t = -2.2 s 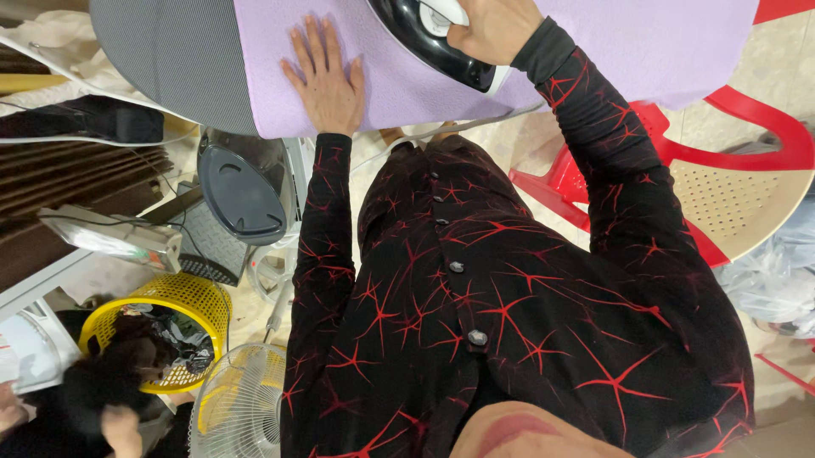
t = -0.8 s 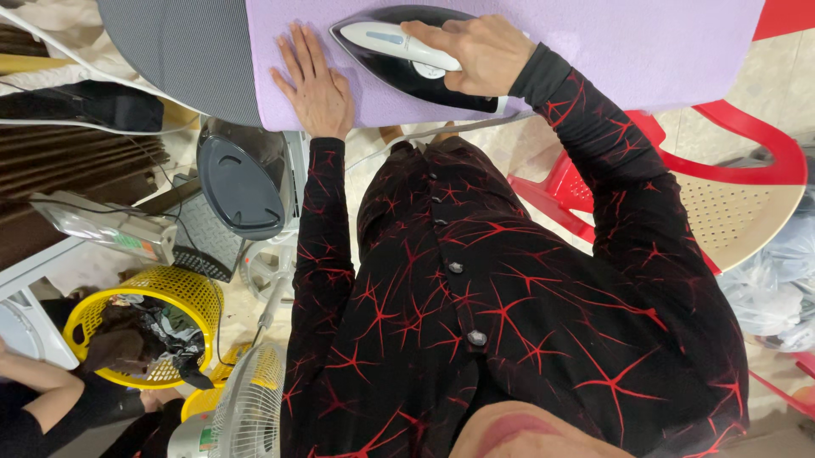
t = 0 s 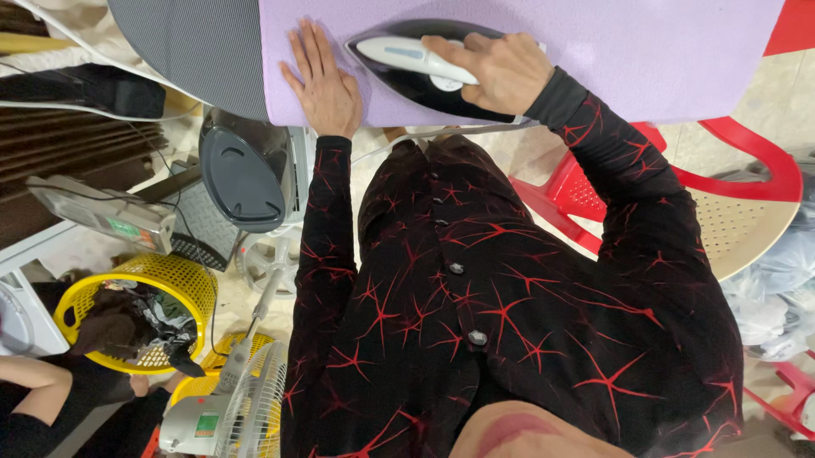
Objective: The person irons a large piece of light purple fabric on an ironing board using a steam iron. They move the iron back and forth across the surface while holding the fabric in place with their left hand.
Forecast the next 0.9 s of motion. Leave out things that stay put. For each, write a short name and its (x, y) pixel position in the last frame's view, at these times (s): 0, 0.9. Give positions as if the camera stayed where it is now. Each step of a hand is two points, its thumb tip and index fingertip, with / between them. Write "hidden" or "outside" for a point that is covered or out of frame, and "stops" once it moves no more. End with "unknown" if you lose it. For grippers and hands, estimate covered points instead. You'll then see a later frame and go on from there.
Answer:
black and white steam iron: (439, 69) (533, 26)
right hand: (471, 83)/(427, 34) (558, 26)/(558, 9)

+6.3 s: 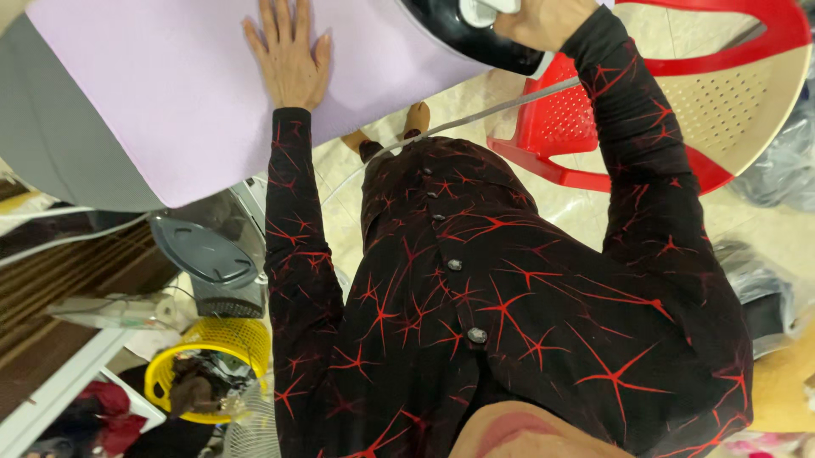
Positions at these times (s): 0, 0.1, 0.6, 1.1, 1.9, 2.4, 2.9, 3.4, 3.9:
black and white steam iron: (474, 18) (461, 24) (429, 70) (405, 31) (361, 34) (375, 13) (364, 10) (354, 6) outside
left hand: (327, 35)/outside (320, 37)/outside (290, 60)/(258, 25) (254, 83)/(213, 55) (254, 79)/(208, 56) (271, 66)/(219, 36) (281, 53)/(229, 22) (282, 59)/(225, 31) (281, 57)/(226, 28)
right hand: (501, 21)/(502, 1) (498, 31)/(485, 4) (463, 84)/(410, 59) (444, 33)/outside (406, 30)/outside (419, 7)/outside unknown

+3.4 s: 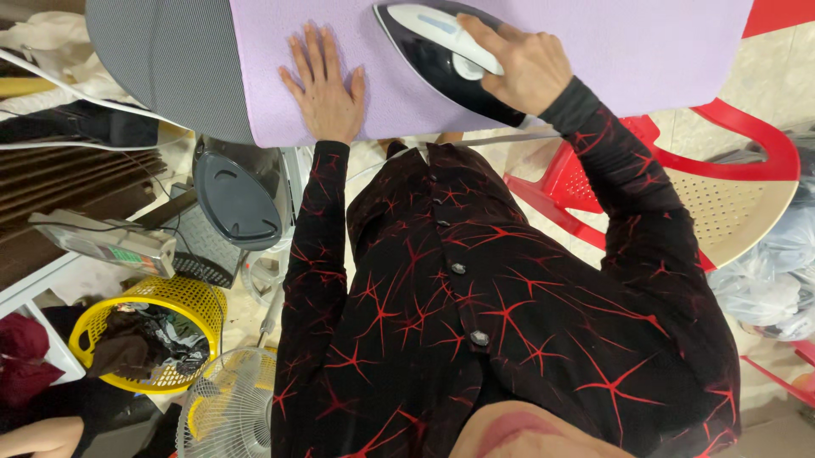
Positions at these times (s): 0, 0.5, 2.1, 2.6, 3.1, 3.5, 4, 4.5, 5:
black and white steam iron: (456, 60) (463, 22) (443, 29) (424, 23) (423, 14) (415, 9) (406, 6) (400, 18) (389, 21)
left hand: (361, 68)/(324, 29) (360, 66)/(325, 27) (362, 66)/(325, 27) (362, 64)/(324, 26) (366, 63)/(327, 24) (368, 60)/(328, 21) (370, 56)/(322, 19) (345, 59)/(297, 26) (343, 61)/(293, 30)
right hand: (492, 69)/(466, 13) (494, 26)/(486, 1) (478, 35)/(466, 2) (454, 23)/outside (436, 1)/outside (429, 2)/outside (425, 4)/outside (423, 18)/outside (413, 21)/outside

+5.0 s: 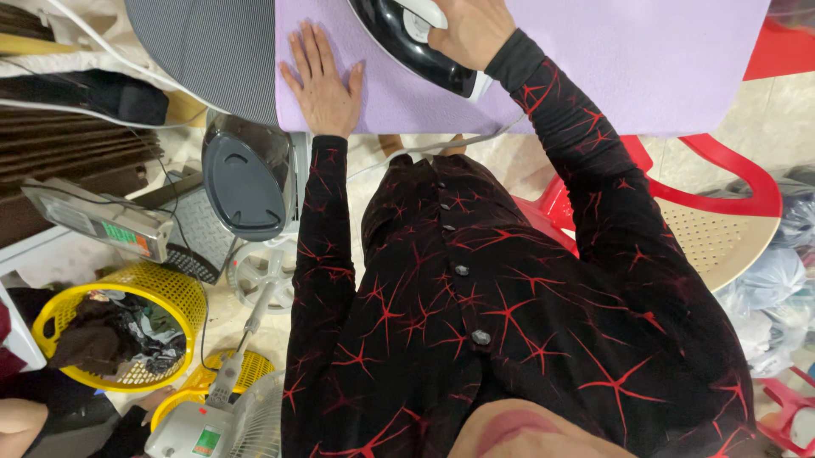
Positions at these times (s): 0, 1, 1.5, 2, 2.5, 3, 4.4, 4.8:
black and white steam iron: (414, 28) (394, 26) (398, 30) (433, 52) (461, 52) (488, 64) (542, 62) (546, 68)
left hand: (361, 64)/(315, 28) (360, 64)/(310, 25) (364, 68)/(306, 25) (363, 71)/(306, 29) (360, 71)/(303, 29) (357, 74)/(301, 32) (462, 52)/(445, 0) (451, 57)/(435, 4)
right hand: (438, 30)/outside (418, 30)/outside (431, 34)/outside (465, 56)/(431, 2) (488, 62)/(464, 2) (522, 74)/(504, 18) (566, 81)/(574, 34) (570, 88)/(578, 42)

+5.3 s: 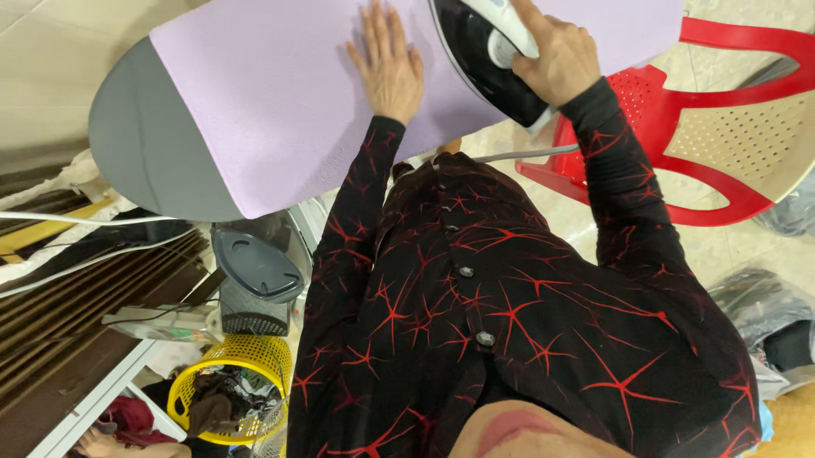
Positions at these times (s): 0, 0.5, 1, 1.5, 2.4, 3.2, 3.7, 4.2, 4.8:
black and white steam iron: (494, 48) (488, 39) (481, 37) (494, 40) (494, 33) (508, 41) (513, 28) (511, 37) (465, 61)
left hand: (415, 44)/(389, 2) (420, 52)/(392, 9) (407, 56)/(379, 15) (428, 34)/outside (428, 45)/(405, 2) (422, 28)/outside (428, 28)/outside (426, 30)/outside (347, 88)/(315, 55)
right hand: (521, 55)/outside (507, 48)/outside (505, 44)/outside (509, 50)/(518, 0) (514, 38)/(524, 16) (526, 51)/(535, 9) (529, 15)/(535, 18) (535, 33)/(543, 22) (494, 67)/(482, 41)

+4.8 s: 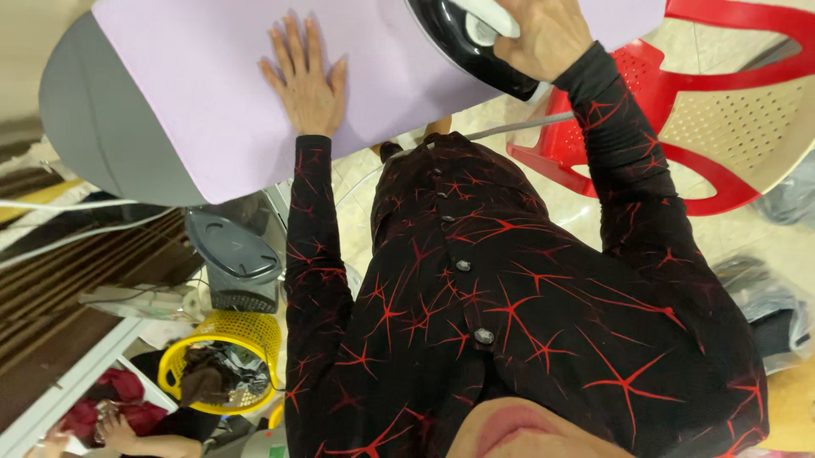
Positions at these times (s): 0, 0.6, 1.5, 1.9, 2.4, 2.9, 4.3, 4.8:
black and white steam iron: (474, 31) (441, 38) (405, 42) (400, 43) (394, 51) (395, 66) (360, 89) (331, 82)
left hand: (344, 58)/(309, 20) (315, 70)/(275, 37) (320, 72)/(280, 36) (329, 69)/(290, 33) (319, 71)/(292, 34) (307, 79)/(280, 49) (310, 102)/(262, 97) (312, 104)/(255, 107)
right hand: (505, 38)/(493, 8) (474, 43)/outside (446, 41)/(409, 9) (435, 40)/(394, 1) (436, 50)/(379, 9) (437, 66)/(381, 36) (399, 76)/(338, 49) (365, 69)/(303, 42)

